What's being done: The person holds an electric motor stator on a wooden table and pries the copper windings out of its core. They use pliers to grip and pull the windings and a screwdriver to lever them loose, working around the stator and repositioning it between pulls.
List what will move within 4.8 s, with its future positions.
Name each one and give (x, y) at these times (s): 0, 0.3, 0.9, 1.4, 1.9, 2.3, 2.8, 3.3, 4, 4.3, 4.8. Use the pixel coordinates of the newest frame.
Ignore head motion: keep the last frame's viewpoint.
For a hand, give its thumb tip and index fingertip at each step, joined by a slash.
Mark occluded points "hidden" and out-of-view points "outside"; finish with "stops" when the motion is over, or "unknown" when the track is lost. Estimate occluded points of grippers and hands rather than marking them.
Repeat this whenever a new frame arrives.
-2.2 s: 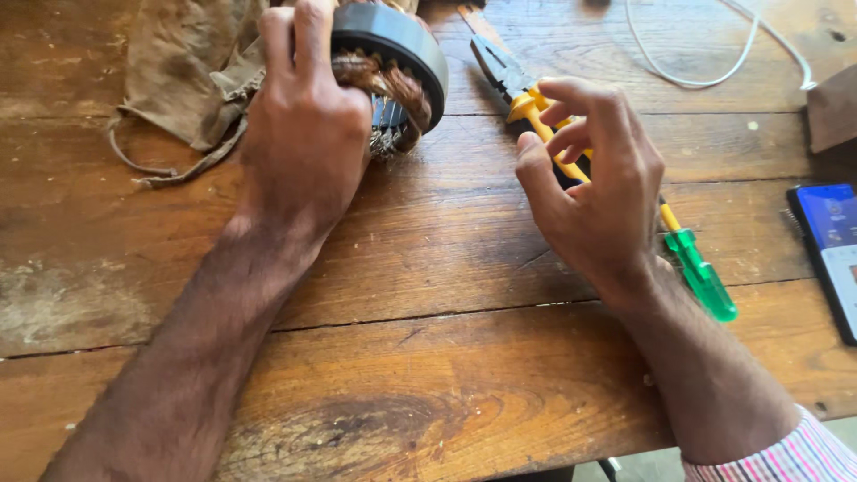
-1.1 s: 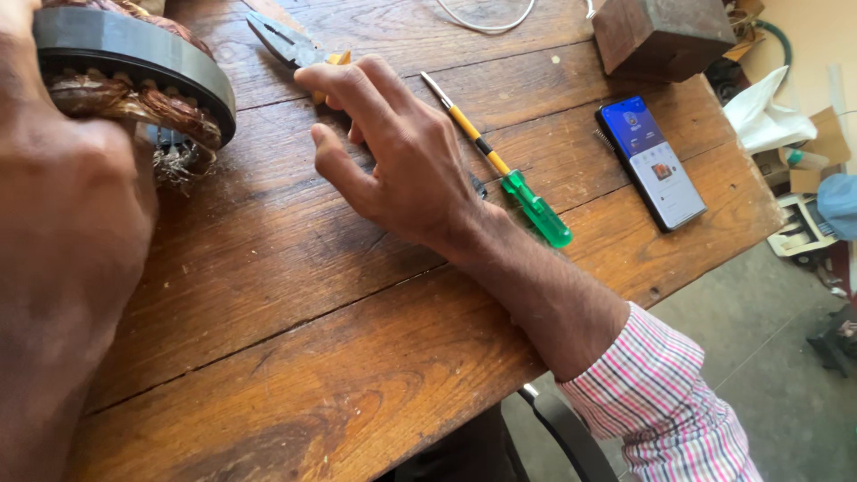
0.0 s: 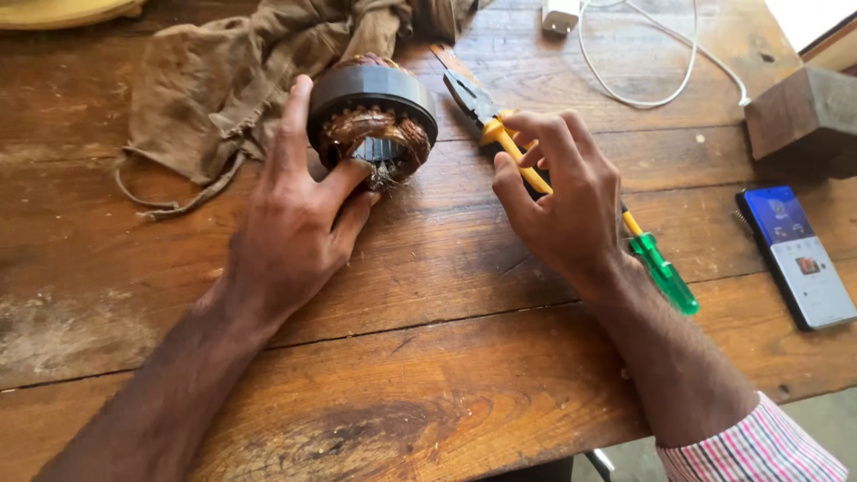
motor stator with copper windings: (372, 120) (371, 120) (371, 120) (373, 119) (383, 117) (396, 121) stops
green-handled screwdriver: (639, 237) (639, 237) (637, 233) (680, 165) (719, 68) (578, 173) (528, 204) (527, 228) (542, 206) (520, 231) (543, 197)
left hand: (373, 195)/(365, 161) (373, 209)/(356, 167) (387, 210)/(373, 182) (370, 189)/(351, 180) (376, 180)/(350, 77) (392, 180)/(371, 83) (393, 201)/(378, 87) (392, 192)/(378, 84) (390, 183)/(370, 84) (388, 189)/(366, 83) (389, 191)/(364, 85)
right hand: (503, 155)/(512, 118) (541, 126)/(552, 102) (598, 181)/(606, 174) (715, 82)/(702, 48) (638, 89)/(614, 90) (475, 185)/(502, 163) (453, 191)/(461, 172) (454, 192)/(462, 189) (469, 177)/(471, 184) (447, 202)/(459, 203) (478, 170)/(480, 173)

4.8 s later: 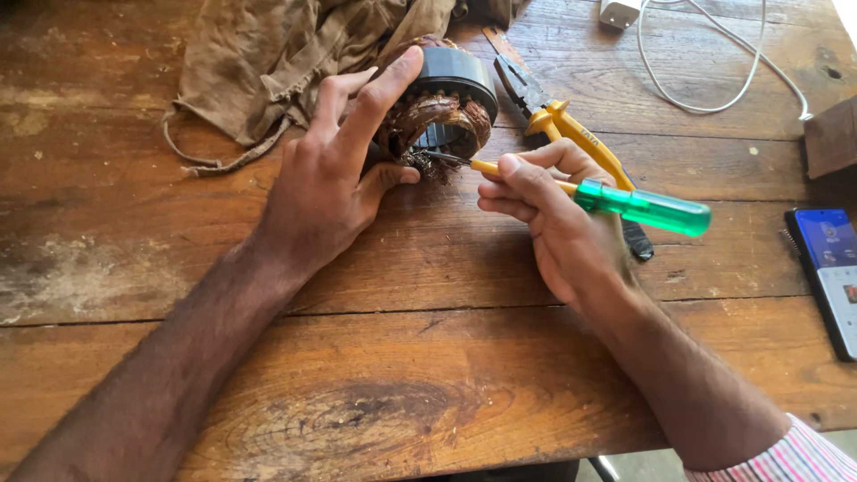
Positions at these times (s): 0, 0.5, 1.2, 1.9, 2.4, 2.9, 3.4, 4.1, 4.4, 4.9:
green-handled screwdriver: (584, 194) (531, 258) (548, 213) (628, 283) (605, 278) (598, 282) (602, 288) (645, 343) (597, 417) (548, 416)
left hand: (424, 174)/(416, 62) (423, 181)/(411, 62) (421, 170)/(416, 58) (439, 154)/(422, 161) (412, 136)/(411, 148) (420, 152)/(405, 159) (415, 106)/(393, 126) (421, 114)/(401, 136) (406, 116)/(400, 135) (431, 112)/(420, 121)
right hand: (515, 162)/(517, 165) (463, 225)/(462, 203) (471, 185)/(467, 158) (582, 200)/(547, 211) (542, 200)/(553, 219) (531, 206)/(542, 219) (537, 214)/(545, 223) (616, 305)/(598, 291) (619, 394)/(617, 364) (586, 415)/(593, 367)

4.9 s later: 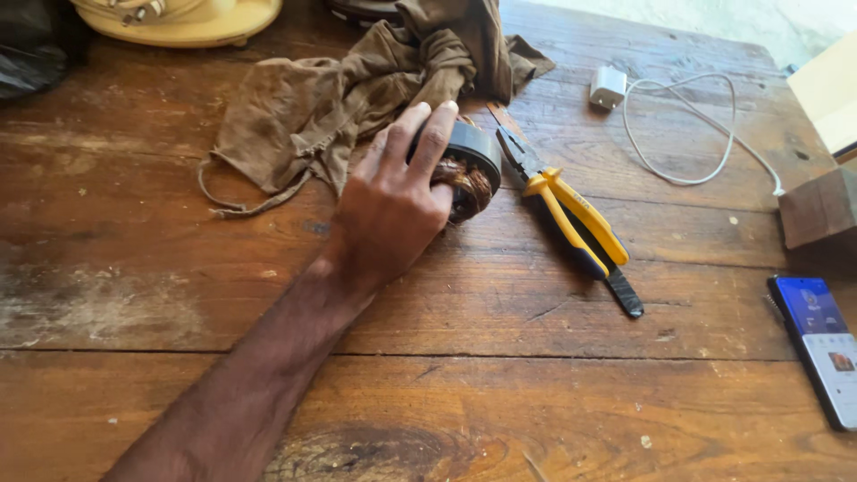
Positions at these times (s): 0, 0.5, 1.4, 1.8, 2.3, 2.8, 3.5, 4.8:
motor stator with copper windings: (450, 166) (449, 169) (436, 166) (430, 165) (436, 169) (442, 167) stops
green-handled screwdriver: (538, 473) (601, 337) (483, 315) (499, 293) (493, 288) (541, 256) (554, 245) (552, 257)
left hand: (436, 173)/(425, 180) (433, 178)/(424, 167) (405, 167)/(397, 169) (396, 159)/(388, 167) (413, 179)/(390, 196) (432, 193)/(419, 203) (433, 185)/(433, 179) (426, 201)/(422, 198)
right hand: (576, 473)/(583, 424) (523, 248)/(525, 261) (456, 277)/(458, 244) (464, 258)/(462, 224) (466, 249)/(463, 221) (500, 224)/(479, 207) (506, 216)/(487, 200) (510, 228)/(485, 212)

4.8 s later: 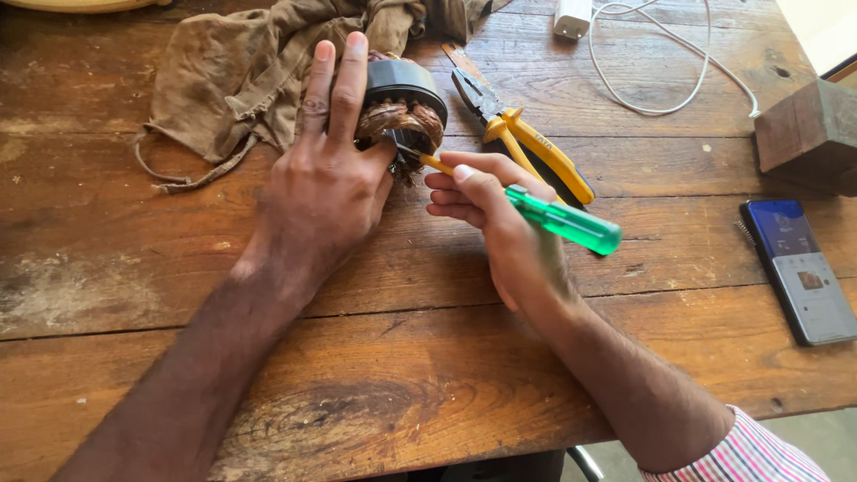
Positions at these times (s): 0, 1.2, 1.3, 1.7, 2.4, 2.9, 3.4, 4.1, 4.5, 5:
motor stator with copper windings: (395, 110) (380, 112) (382, 112) (373, 111) (367, 114) (377, 116) (384, 118) (394, 116) stops
green-handled screwdriver: (512, 197) (499, 209) (510, 202) (521, 192) (515, 248) (516, 243) (521, 243) (499, 224) (506, 224) (520, 206)
left hand: (385, 153)/(381, 151) (354, 153)/(364, 142) (354, 152)/(361, 144) (353, 156)/(358, 134) (379, 153)/(355, 134) (381, 166)/(364, 145) (395, 172)/(376, 133) (399, 190)/(378, 142) stops
right hand: (465, 171)/(442, 158) (445, 187)/(428, 168) (458, 178)/(432, 166) (487, 167)/(454, 164) (468, 189)/(455, 195) (471, 188)/(456, 198) (478, 186)/(462, 197) (452, 188)/(458, 180) (455, 190)/(457, 183) (464, 172)/(463, 172)

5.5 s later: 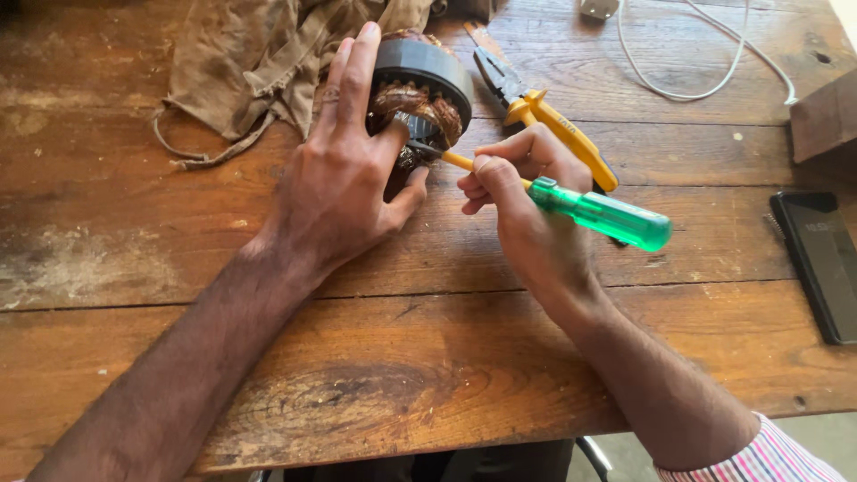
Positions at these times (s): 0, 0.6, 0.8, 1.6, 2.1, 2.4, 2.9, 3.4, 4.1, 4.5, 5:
motor stator with copper windings: (416, 94) (416, 96) (417, 92) (414, 94) (403, 99) (409, 95) (396, 98) (413, 97) (389, 95) (386, 96) (410, 101)
green-handled screwdriver: (540, 190) (524, 198) (547, 196) (540, 197) (511, 201) (534, 190) (495, 209) (527, 193) (508, 200) (498, 214) (483, 246)
left hand: (414, 171)/(390, 127) (414, 164)/(390, 119) (415, 167)/(394, 113) (421, 177)/(400, 112) (420, 173)/(386, 115) (424, 173)/(397, 110) (418, 165)/(382, 117) (435, 180)/(408, 106) (428, 179)/(378, 114) (421, 176)/(366, 118) (427, 171)/(393, 109)
right hand: (485, 155)/(481, 160) (470, 159)/(466, 191) (488, 155)/(461, 183) (497, 158)/(460, 175) (477, 164)/(448, 184) (496, 153)/(455, 170) (459, 169)/(436, 186) (492, 159)/(453, 171) (445, 190)/(458, 164) (489, 173)/(445, 165) (441, 215)/(431, 184)

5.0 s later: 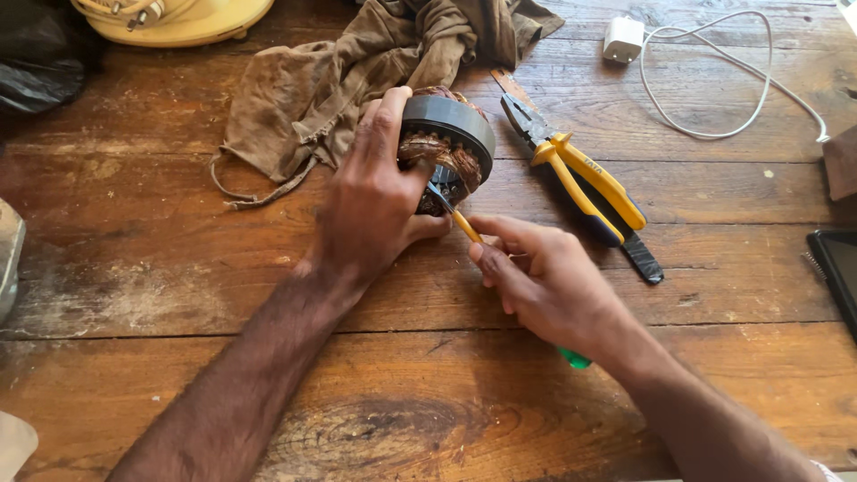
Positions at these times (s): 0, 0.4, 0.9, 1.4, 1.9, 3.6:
motor stator with copper windings: (442, 145) (427, 139) (429, 138) (417, 136) (425, 143) hidden
green-handled screwdriver: (509, 278) (510, 270) (503, 259) (506, 268) (499, 268) (570, 248)
left hand: (457, 210)/(426, 152) (450, 216)/(409, 156) (452, 210)/(405, 157) (451, 215)/(403, 149) (450, 218)/(397, 159) unknown
right hand: (472, 255)/(461, 223) (474, 236)/(453, 228) (470, 241)/(465, 205) (475, 226)/(452, 216) (467, 229)/(448, 211) unknown

